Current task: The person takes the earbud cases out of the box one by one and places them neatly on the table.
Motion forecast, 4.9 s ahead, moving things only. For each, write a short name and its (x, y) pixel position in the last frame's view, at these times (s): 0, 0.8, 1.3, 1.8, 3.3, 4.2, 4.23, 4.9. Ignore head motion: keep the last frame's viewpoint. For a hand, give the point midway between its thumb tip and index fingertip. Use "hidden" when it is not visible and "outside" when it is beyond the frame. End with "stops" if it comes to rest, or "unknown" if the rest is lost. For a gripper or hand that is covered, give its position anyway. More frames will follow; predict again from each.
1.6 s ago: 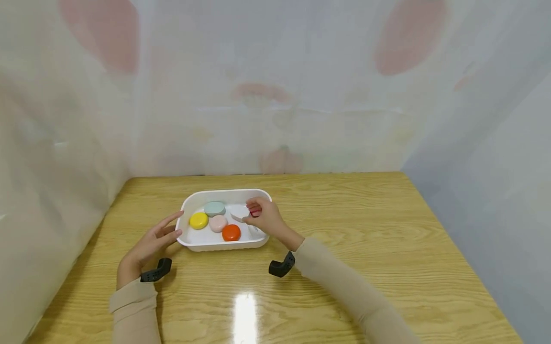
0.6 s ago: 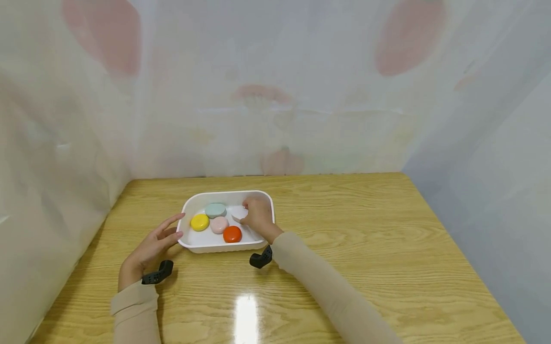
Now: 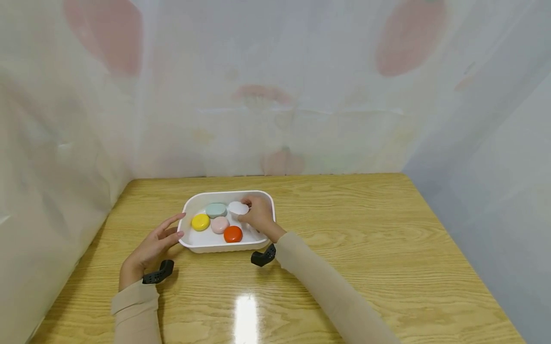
white oval earbud case: (238, 208) (256, 206) (278, 201) (288, 205) (290, 210) stops
right hand: (236, 212) (257, 206) (280, 202) (290, 206) (289, 201) (256, 214) (255, 214) (230, 218)

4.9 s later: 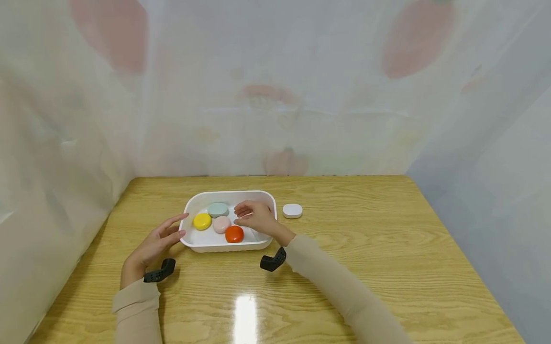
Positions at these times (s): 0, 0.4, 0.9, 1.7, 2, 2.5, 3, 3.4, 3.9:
mint green earbud case: (218, 209) (218, 209) (218, 209) (216, 210) (215, 210) (218, 210) (220, 208) (233, 209) (259, 204)
right hand: (232, 218) (225, 214) (219, 207) (215, 214) (213, 214) (214, 213) (219, 210) (232, 209) (258, 205)

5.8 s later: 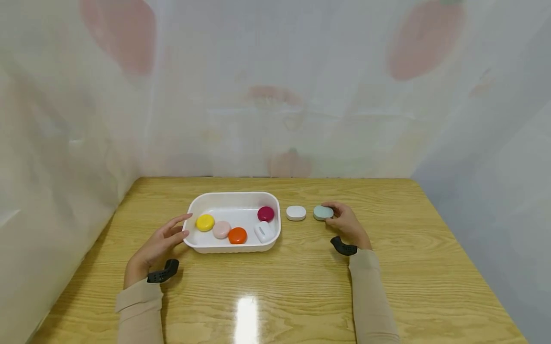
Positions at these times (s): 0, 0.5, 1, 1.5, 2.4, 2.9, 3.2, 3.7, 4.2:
right hand: (322, 213) (325, 212) (319, 202) (285, 208) (251, 226) (253, 226) (255, 228) (259, 237) (259, 237)

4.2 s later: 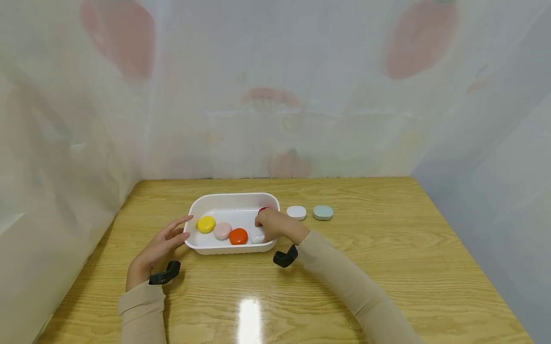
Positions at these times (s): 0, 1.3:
white rectangular earbud case with gray hinge: (258, 234) (294, 210)
right hand: (260, 237) (295, 211)

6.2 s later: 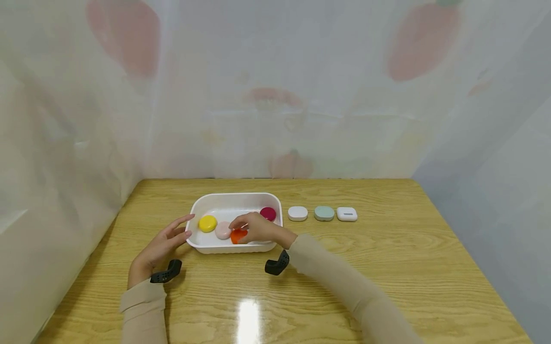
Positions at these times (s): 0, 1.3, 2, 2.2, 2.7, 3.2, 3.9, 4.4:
orange round earbud case: (238, 236) (239, 234) (237, 226) (243, 223) (266, 222) (287, 220) (297, 230) (298, 233)
right hand: (232, 238) (234, 238) (233, 229) (240, 226) (263, 225) (284, 221) (295, 233) (296, 236)

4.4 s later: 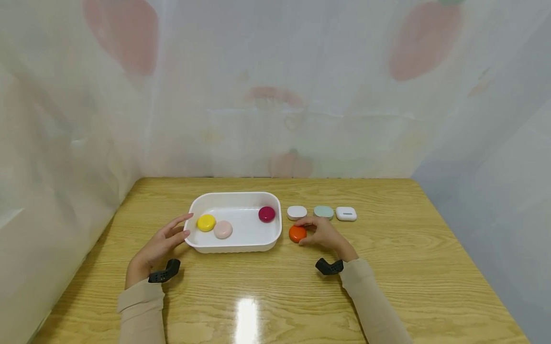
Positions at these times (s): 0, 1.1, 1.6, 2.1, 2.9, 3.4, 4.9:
right hand: (295, 236) (279, 222) (248, 230) (228, 229) (215, 228) (218, 230) (224, 224)

